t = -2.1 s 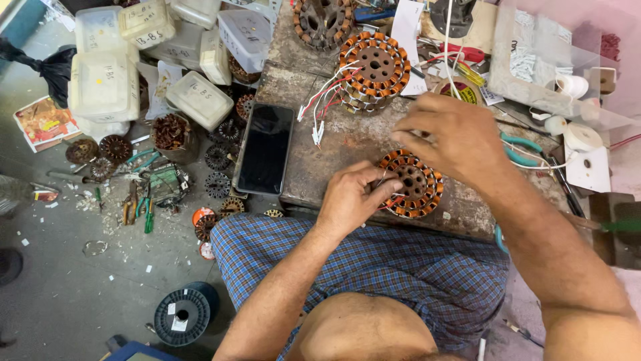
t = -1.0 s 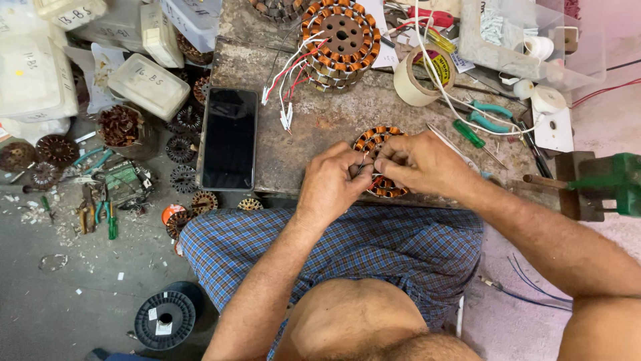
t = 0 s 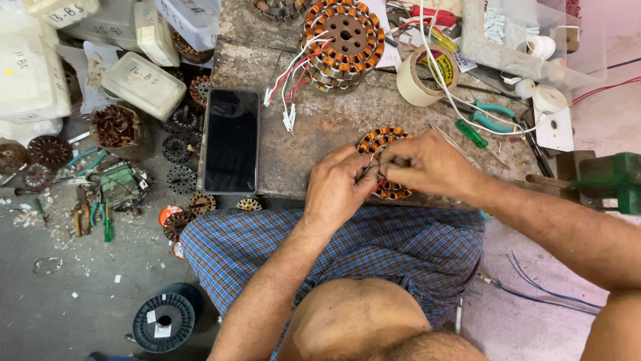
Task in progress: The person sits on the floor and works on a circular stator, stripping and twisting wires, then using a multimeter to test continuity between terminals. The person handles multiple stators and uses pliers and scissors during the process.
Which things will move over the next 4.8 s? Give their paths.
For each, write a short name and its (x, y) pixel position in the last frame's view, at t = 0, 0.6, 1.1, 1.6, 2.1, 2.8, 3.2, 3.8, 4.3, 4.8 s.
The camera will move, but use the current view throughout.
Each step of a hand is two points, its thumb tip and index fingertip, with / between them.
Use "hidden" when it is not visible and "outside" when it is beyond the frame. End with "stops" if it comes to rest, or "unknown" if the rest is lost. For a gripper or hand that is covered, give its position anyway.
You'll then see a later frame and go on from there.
copper-wound stator with red and white leads: (386, 163) (386, 162) (386, 163) (386, 162) (387, 163) (392, 166) (392, 169) (401, 169) (396, 171) (388, 169)
blue-handled scissors: (471, 163) (471, 163) (471, 163) (471, 163) (471, 163) (471, 163) (471, 163) (471, 163) (490, 175) (483, 179)
left hand: (372, 171)/(371, 159) (371, 170)/(370, 157) (372, 170)/(370, 158) (371, 171)/(371, 160) (372, 173)/(371, 161) (366, 172)/(367, 156) (357, 169)/(353, 152) (363, 166)/(356, 141) (418, 171)/(420, 167) (406, 162)/(404, 162)
right hand: (386, 170)/(382, 166) (404, 178)/(388, 164) (386, 171)/(387, 167) (387, 162)/(387, 154) (387, 169)/(391, 160) (439, 178)/(437, 167) (424, 179)/(428, 168) (431, 177)/(436, 169) (479, 185)/(488, 177) (491, 221)/(497, 208)

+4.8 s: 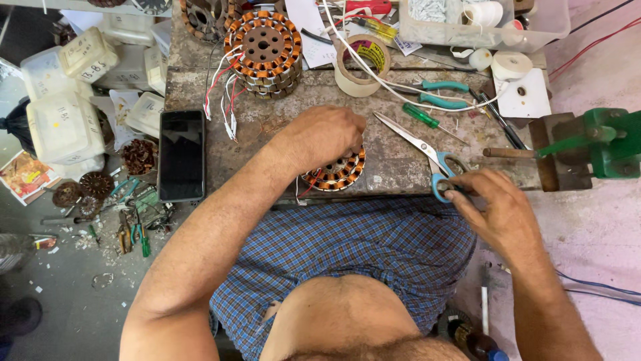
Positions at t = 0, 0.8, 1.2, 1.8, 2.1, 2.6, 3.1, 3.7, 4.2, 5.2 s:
blue-handled scissors: (431, 153) (429, 152) (435, 160) (425, 167) (427, 168) (444, 160) (428, 144) (404, 150) stops
left hand: (347, 148)/(346, 148) (354, 148)/(353, 144) (357, 131)/(356, 131) (362, 130)/(359, 130) (361, 131)/(360, 131) (269, 96)/(269, 93) (256, 121)/(258, 120) (281, 180)/(274, 169) (283, 162)/(282, 152) (295, 155)/(296, 150)
right hand: (449, 197)/(456, 182) (443, 190)/(451, 163) (451, 196)/(448, 157) (444, 203)/(435, 164) (437, 205)/(433, 169) (452, 198)/(451, 164) (448, 188)/(438, 156) (366, 161)/(361, 145) (304, 160)/(301, 150) (309, 143)/(311, 136)

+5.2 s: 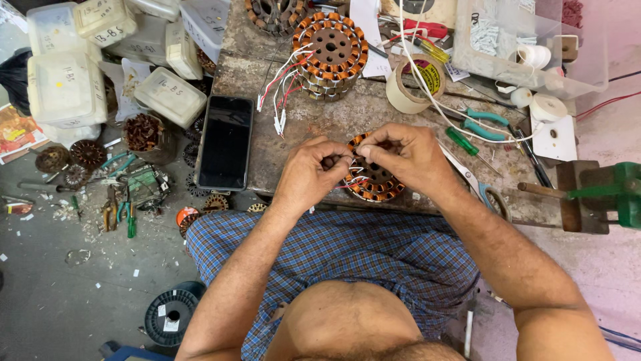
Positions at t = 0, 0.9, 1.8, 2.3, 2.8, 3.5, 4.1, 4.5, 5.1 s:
right hand: (365, 153)/(366, 147) (363, 152)/(364, 147) (358, 147)/(358, 145) (359, 173)/(362, 163) (359, 158)/(360, 149) (361, 166)/(362, 158) (362, 169)/(362, 160) (359, 162)/(362, 152) (363, 160)/(363, 152)

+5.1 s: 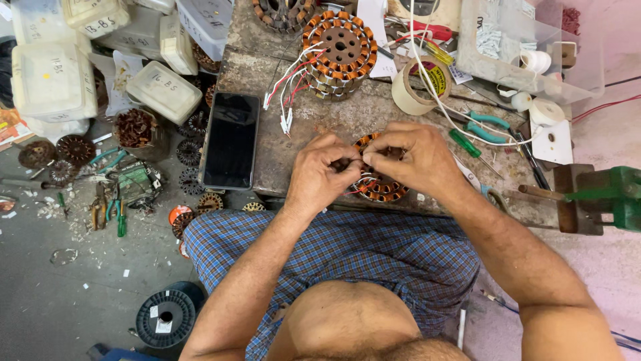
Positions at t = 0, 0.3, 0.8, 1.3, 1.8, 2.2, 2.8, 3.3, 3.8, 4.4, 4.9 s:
blue-handled scissors: (473, 180) (473, 180) (473, 180) (473, 180) (473, 180) (473, 180) (473, 180) (473, 180) (478, 188) (462, 192) (437, 185)
right hand: (372, 161)/(372, 153) (372, 173)/(373, 165) (374, 161)/(376, 152) (372, 167)/(373, 158) (374, 166)/(376, 159) (373, 171)/(375, 163) (373, 163)/(375, 155) (379, 151)/(384, 141) (486, 234)/(492, 211) (477, 235)/(472, 188) (463, 217)/(441, 180)

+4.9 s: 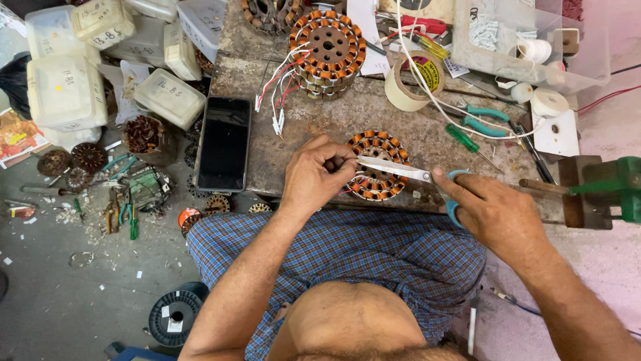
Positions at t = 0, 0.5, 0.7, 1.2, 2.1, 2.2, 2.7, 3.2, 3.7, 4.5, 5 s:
blue-handled scissors: (425, 176) (426, 178) (424, 178) (468, 167) (460, 175) stops
left hand: (353, 165)/(352, 160) (355, 164)/(355, 156) (359, 163)/(359, 156) (311, 124)/(306, 121) (346, 170)/(343, 162) (345, 170)/(344, 161) (345, 166)/(343, 160) stops
right hand: (459, 208)/(434, 172) (461, 211)/(435, 172) (459, 212)/(435, 173) (473, 211)/(475, 163) (362, 172)/(363, 157) (362, 170)/(364, 159) (366, 159)/(370, 164) (359, 169)/(362, 158) (364, 174)/(358, 160) (366, 171)/(361, 157) (367, 161)/(376, 174)

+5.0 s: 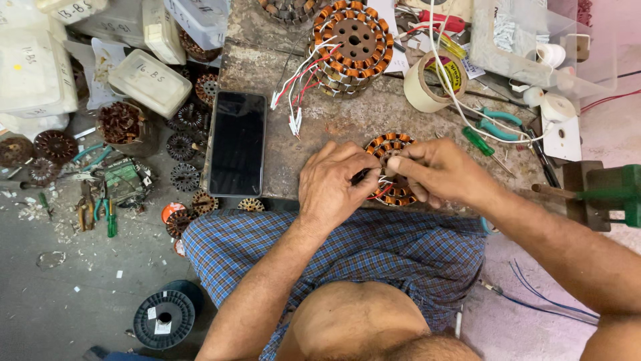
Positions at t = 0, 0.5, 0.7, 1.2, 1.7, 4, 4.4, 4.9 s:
yellow-handled screwdriver: (453, 48) (453, 48) (453, 48) (453, 48) (453, 48) (453, 48) (449, 62) (487, 35)
left hand: (377, 172)/(373, 167) (378, 175)/(375, 169) (377, 176)/(376, 169) (376, 175)/(370, 163) (300, 263)/(296, 249) (266, 243)/(263, 238) (265, 256)/(262, 251) (278, 266)/(275, 260)
right hand: (393, 169)/(401, 183) (388, 170)/(388, 170) (404, 156)/(408, 181) (438, 196)/(443, 178) (423, 182)/(430, 178) outside (462, 69)/(466, 63) (488, 43)/(496, 22)

